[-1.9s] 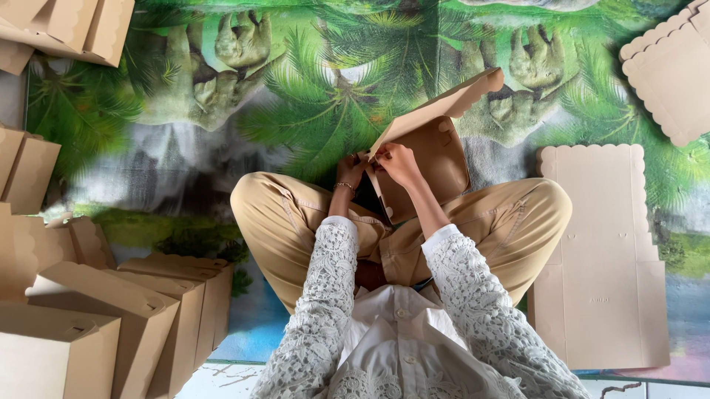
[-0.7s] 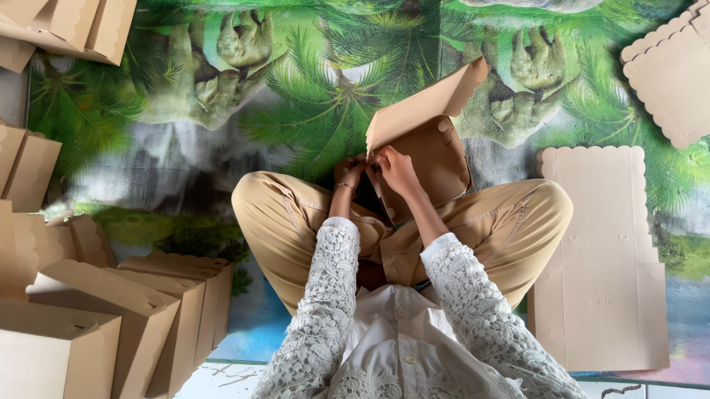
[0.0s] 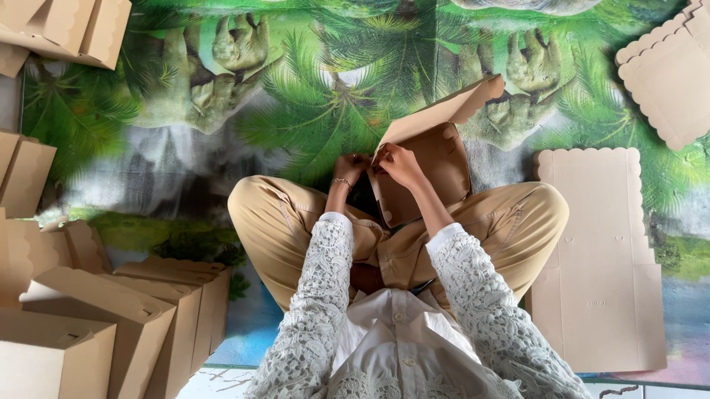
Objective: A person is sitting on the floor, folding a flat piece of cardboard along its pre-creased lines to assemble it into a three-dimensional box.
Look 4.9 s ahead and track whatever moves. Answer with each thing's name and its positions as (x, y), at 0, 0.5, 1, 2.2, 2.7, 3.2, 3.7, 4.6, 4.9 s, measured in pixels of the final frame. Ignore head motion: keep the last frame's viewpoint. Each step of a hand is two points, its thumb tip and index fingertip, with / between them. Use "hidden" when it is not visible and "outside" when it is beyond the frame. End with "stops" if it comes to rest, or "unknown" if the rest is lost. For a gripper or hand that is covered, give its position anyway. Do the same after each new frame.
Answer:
brown cardboard box with scalloped lid: (429, 153) (422, 151) (424, 149) (421, 151) (422, 151) (418, 147) (416, 152) (394, 136) (390, 133)
left hand: (371, 162)/(368, 160) (366, 165)/(363, 167) (369, 170)/(366, 172) (367, 171)/(367, 170) (371, 165)/(366, 171) (372, 176)/(372, 174) (369, 167)/(364, 176) (347, 139)/(344, 149) (341, 134)/(336, 142)
right hand: (378, 161)/(378, 158) (371, 158)/(372, 158) (376, 162)/(373, 157) (373, 167)/(373, 168) (374, 163)/(373, 170) (372, 170)/(371, 175) (389, 169)/(385, 164) (430, 132)/(429, 146) (433, 125)/(438, 124)

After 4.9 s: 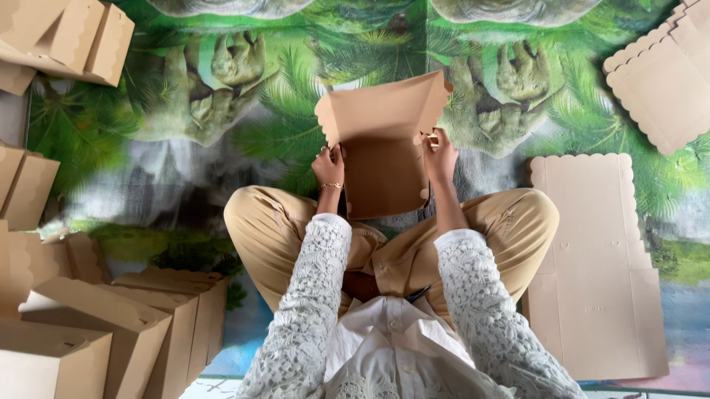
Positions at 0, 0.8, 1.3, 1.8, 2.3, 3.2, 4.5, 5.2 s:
brown cardboard box with scalloped lid: (384, 145) (382, 150) (384, 178) (379, 185) (378, 186) (376, 175) (378, 176) (387, 151)
left hand: (337, 147)/(332, 156) (335, 146)/(330, 155) (337, 152)/(339, 145) (288, 151)/(290, 139) (351, 187)/(333, 170) (348, 171)/(332, 161) (349, 205)/(339, 181) (356, 192)/(361, 151)
right hand: (425, 137)/(430, 136) (423, 140)/(422, 141) (425, 146)/(420, 148) (425, 158)/(422, 137) (430, 174)/(433, 157) (401, 159)/(414, 151) (414, 229)/(405, 180) (395, 205)/(408, 150)

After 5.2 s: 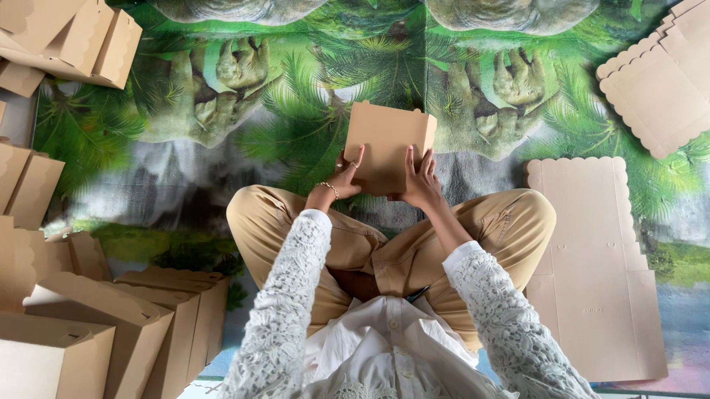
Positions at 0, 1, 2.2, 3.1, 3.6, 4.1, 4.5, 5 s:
brown cardboard box with scalloped lid: (388, 147) (390, 141) (398, 125) (382, 162) (398, 183) (395, 186) (398, 194) (395, 193)
left hand: (357, 189)/(363, 148) (338, 178)/(359, 145) (341, 151)/(366, 133) (349, 163)/(334, 145) (372, 182)/(354, 159) (398, 195)/(392, 164) (390, 180)/(396, 171) (383, 174)/(389, 166)
right hand: (397, 200)/(409, 146) (383, 195)/(397, 145) (412, 169)/(397, 138) (433, 151)/(434, 141) (450, 155)/(456, 142) (402, 179)/(410, 164) (415, 183)/(428, 184) (408, 174)/(410, 176)

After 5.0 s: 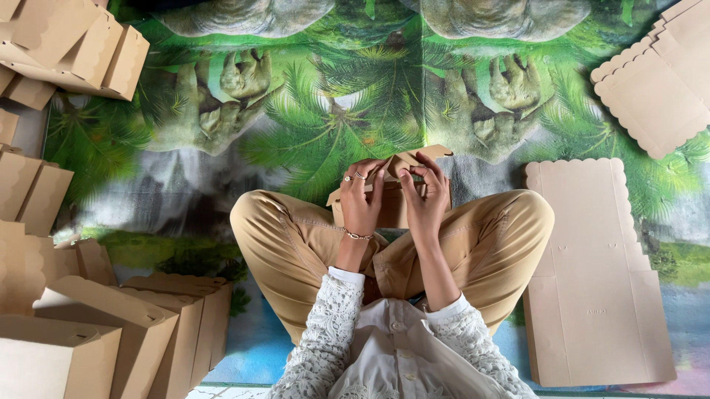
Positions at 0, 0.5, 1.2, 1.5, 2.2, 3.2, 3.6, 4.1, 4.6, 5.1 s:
left hand: (379, 171)/(384, 163) (372, 171)/(373, 172) (382, 169)/(381, 152) (384, 171)/(380, 154) (368, 170)/(368, 172) (370, 169)/(369, 173) (368, 169)/(368, 173) (369, 171)/(368, 174) (368, 174)/(364, 178) (368, 175)/(362, 180)
right hand: (402, 171)/(405, 173) (390, 172)/(390, 172) (391, 169)/(391, 170) (394, 169)/(392, 173) (386, 173)/(388, 175) (386, 174)/(386, 175) (384, 175)/(386, 172) (384, 178)/(383, 177) (381, 182)/(377, 182) (384, 176)/(380, 188)

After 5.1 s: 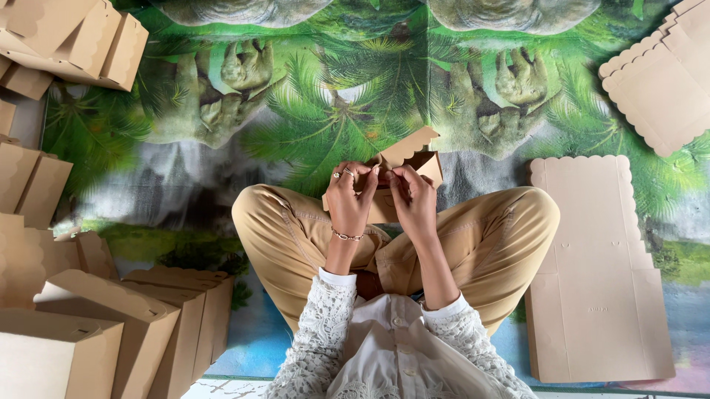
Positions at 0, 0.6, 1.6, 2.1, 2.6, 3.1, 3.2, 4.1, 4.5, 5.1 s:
brown cardboard box with scalloped lid: (389, 180) (389, 181) (392, 184) (401, 181) (401, 181) (410, 186) (414, 189) (393, 176) (381, 170) (376, 165)
left hand: (373, 171)/(366, 177) (375, 170)/(372, 172) (376, 172)/(371, 176) (369, 171)/(365, 172) (366, 171)/(368, 168) (376, 180)/(373, 173) (374, 181)/(369, 174) (342, 127)/(343, 123) (364, 172)/(342, 160) (386, 201)/(383, 200)
right hand: (389, 173)/(385, 185) (391, 173)/(385, 172) (389, 175)/(386, 176) (384, 170)/(382, 173) (384, 172)/(383, 174) (379, 177)/(377, 169) (377, 183)/(375, 172) (436, 197)/(442, 170) (426, 188)/(421, 163) (409, 208)/(405, 209)

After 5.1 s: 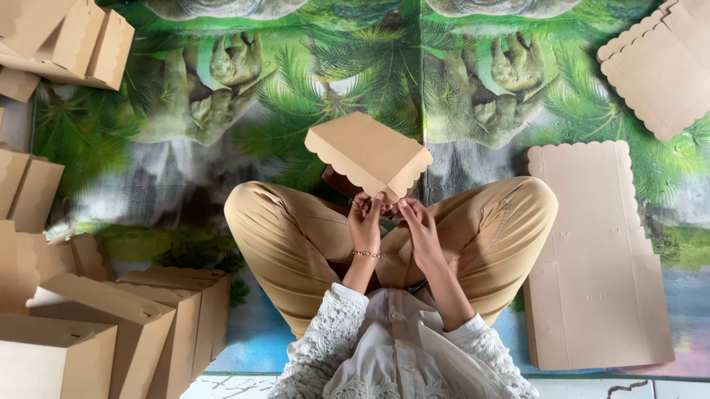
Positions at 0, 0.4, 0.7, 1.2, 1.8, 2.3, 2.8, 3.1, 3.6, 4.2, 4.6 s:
brown cardboard box with scalloped lid: (368, 158) (369, 158) (367, 157) (366, 155) (366, 156) (362, 155) (362, 155) (359, 152) (358, 148) (352, 143) (348, 141)
left hand: (380, 195)/(377, 194) (389, 196)/(388, 198) (383, 195)/(383, 199) (383, 197)/(382, 201) (379, 196)/(378, 199) (378, 199)/(375, 203) (379, 195)/(375, 199) (379, 193)/(374, 197) (381, 186)/(377, 191) (374, 186)/(368, 187) (354, 182)/(351, 180)
right hand: (403, 202)/(400, 203) (393, 194)/(393, 198) (388, 189)/(386, 193) (384, 193)/(386, 194) (404, 193)/(411, 185) (395, 194)/(391, 190) (392, 191)/(391, 191) (386, 185)/(385, 186) (387, 182)/(382, 183) (389, 196)/(375, 185) (394, 203)/(380, 182)

